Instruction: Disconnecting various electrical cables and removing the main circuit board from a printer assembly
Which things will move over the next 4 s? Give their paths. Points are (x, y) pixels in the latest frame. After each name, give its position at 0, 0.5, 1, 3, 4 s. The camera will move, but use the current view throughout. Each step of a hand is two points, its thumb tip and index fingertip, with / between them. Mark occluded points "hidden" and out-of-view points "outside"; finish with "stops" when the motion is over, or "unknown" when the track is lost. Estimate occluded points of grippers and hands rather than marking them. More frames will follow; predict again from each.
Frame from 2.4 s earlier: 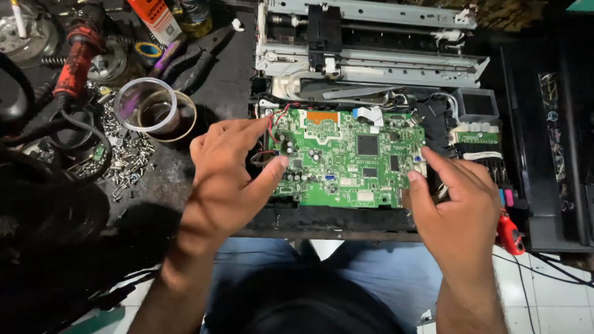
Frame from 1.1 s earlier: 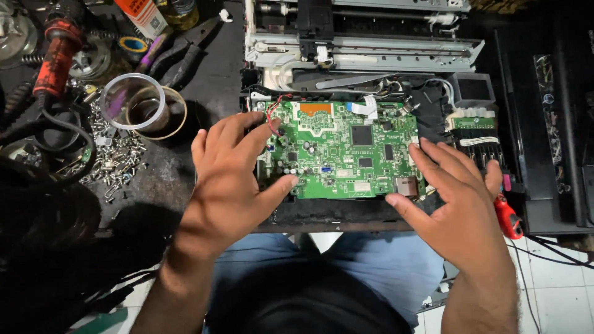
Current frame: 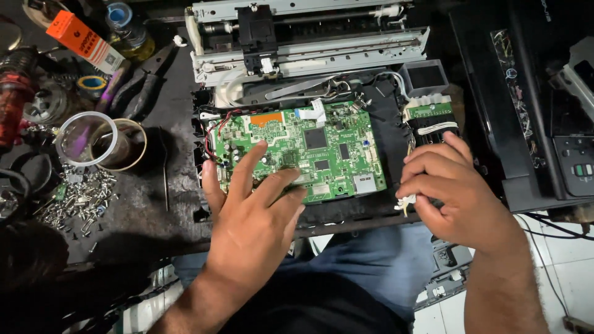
yellow and white wire bundle: (407, 200) (396, 196) (385, 192) (376, 181) (376, 181)
left hand: (299, 208)/(300, 199) (300, 224)/(298, 197) (302, 229)/(310, 190) (210, 180)/(203, 170) (222, 166)/(224, 161)
right hand: (417, 192)/(403, 202) (379, 217)/(387, 191) (371, 222)/(369, 177) (380, 278)/(377, 255) (366, 262)/(362, 250)

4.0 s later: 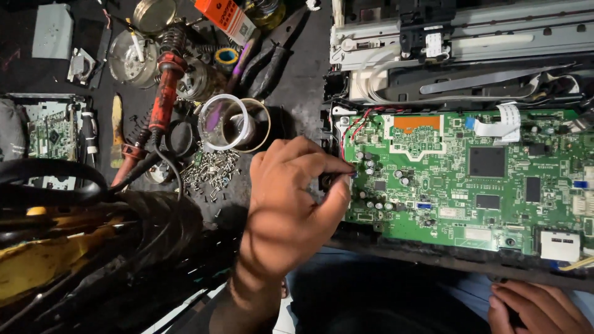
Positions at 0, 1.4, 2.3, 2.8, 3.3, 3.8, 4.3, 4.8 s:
red and black twisted cable: (356, 119) (356, 119) (356, 119) (356, 119) (339, 142) (345, 138) (352, 134) (354, 137)
left hand: (350, 182)/(352, 172) (355, 177)/(354, 174) (358, 177)/(349, 171) (313, 229)/(319, 217) (315, 263)/(319, 253) (316, 260)/(320, 252) stops
right hand: (491, 305)/(487, 287) (491, 288)/(492, 281) (495, 322)/(489, 297) (383, 194)/(361, 172) (357, 177)/(320, 171) (370, 174)/(340, 173) (363, 145)/(342, 139) (373, 146)/(358, 148)

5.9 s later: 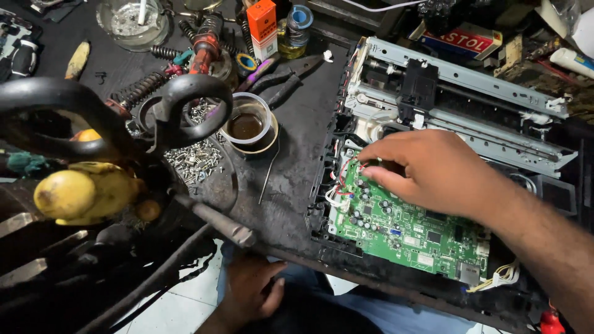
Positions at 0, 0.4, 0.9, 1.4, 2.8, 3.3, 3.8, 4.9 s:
right hand: (366, 177)/(357, 163) (375, 175)/(370, 181) (379, 175)/(383, 182) (377, 176)/(388, 182) (372, 177)/(383, 184) (374, 180)/(377, 180) (371, 180)/(383, 178) (378, 184)/(380, 184)

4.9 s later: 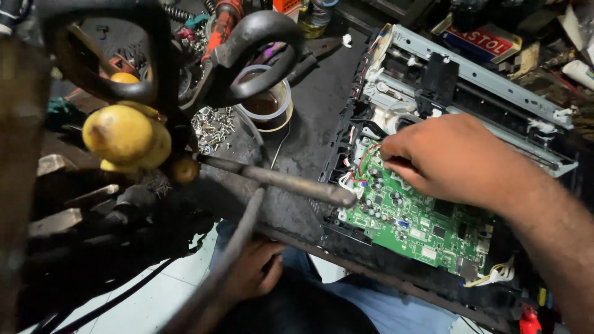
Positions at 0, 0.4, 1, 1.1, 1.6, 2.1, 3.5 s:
right hand: (392, 173)/(393, 174) (392, 183)/(361, 177) (370, 188)/(382, 188) (378, 185)/(382, 190) (388, 183)/(380, 188) (385, 182)/(381, 186) (375, 196)/(353, 185)

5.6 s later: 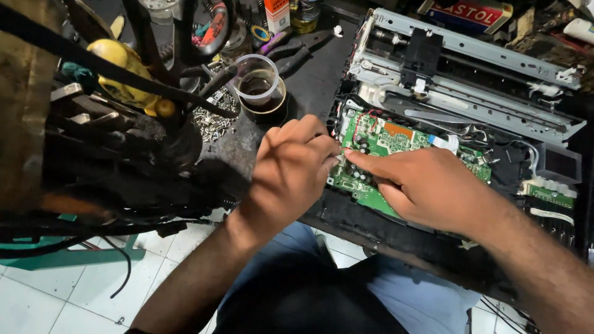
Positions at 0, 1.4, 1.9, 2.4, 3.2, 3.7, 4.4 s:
right hand: (387, 186)/(346, 155) (385, 183)/(351, 171) (388, 174)/(354, 170) (394, 168)/(369, 172) (394, 163)/(371, 171) (397, 158)/(358, 162) (406, 161)/(367, 167)

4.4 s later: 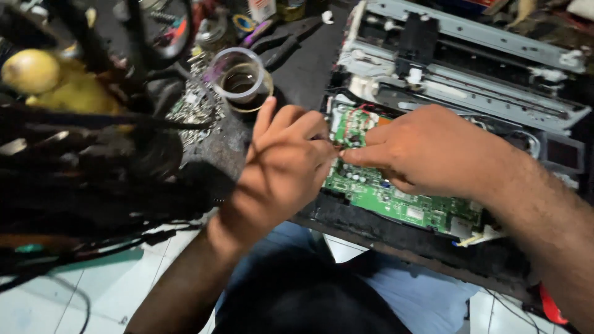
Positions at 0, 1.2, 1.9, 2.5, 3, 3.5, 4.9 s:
yellow and white wire bundle: (482, 237) (504, 238) (522, 213) (506, 223) (499, 215) (478, 215) (515, 198)
left hand: (334, 154)/(329, 159) (270, 240)/(275, 228) stops
right hand: (402, 156)/(361, 164) (512, 240)/(508, 238) (524, 216)/(543, 174) (511, 229)/(523, 197) (514, 233)/(512, 237) (499, 230)/(494, 235) (500, 208)/(505, 212)

